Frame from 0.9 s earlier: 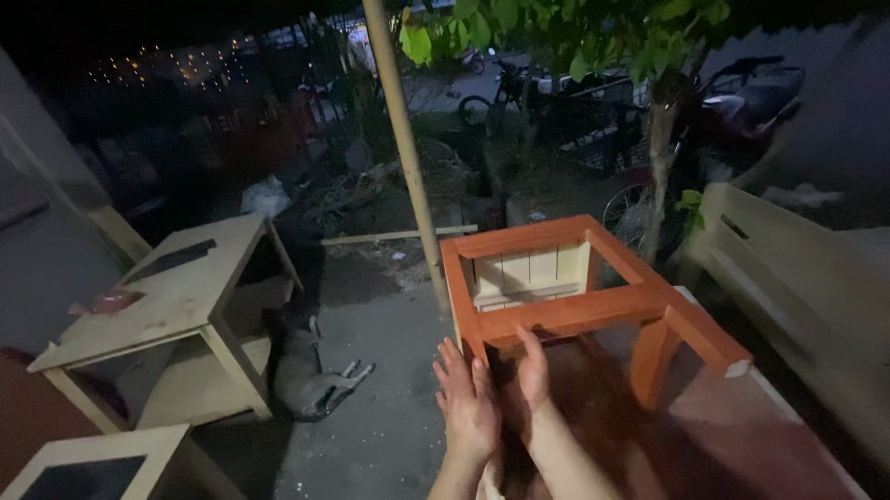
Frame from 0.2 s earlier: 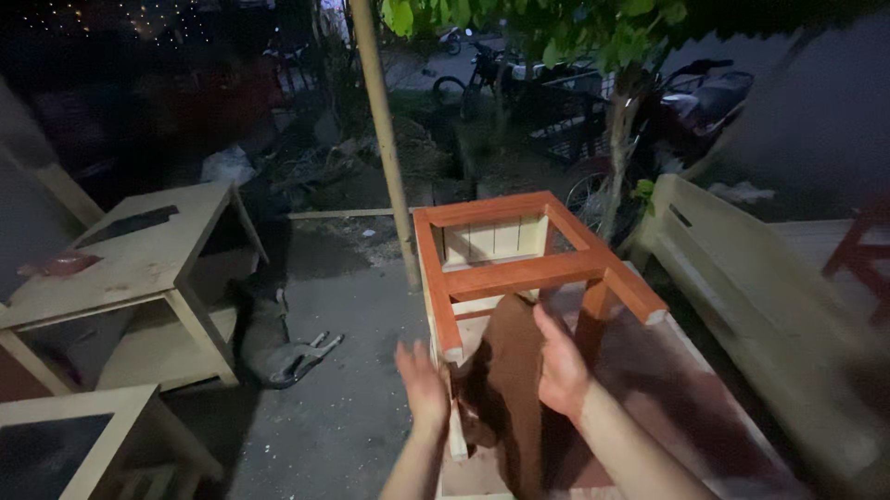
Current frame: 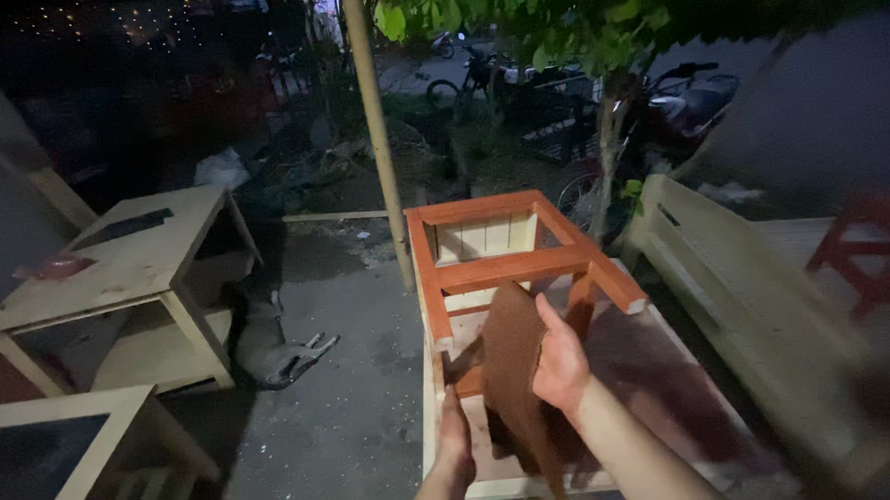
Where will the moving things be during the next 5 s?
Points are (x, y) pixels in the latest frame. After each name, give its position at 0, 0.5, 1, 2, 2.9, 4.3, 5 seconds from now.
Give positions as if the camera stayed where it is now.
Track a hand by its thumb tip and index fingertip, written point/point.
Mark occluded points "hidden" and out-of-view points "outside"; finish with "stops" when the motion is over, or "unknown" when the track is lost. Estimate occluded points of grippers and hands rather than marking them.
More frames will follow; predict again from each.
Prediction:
brown cloth rag: (515, 368) (602, 373) (641, 347) (475, 264) (524, 261) (469, 366) (433, 420)
left hand: (442, 382)/(456, 388) (549, 325)/(566, 319) (614, 269)/(623, 284) (398, 307)/(381, 306) (392, 303)/(370, 302) (364, 349)/(361, 347) (414, 441)/(404, 423)
right hand: (542, 296)/(499, 302) (653, 348)/(623, 361) (655, 330)/(632, 299) (469, 276)/(479, 263) (531, 268)/(533, 254) (482, 345)/(478, 340) (412, 419)/(430, 376)

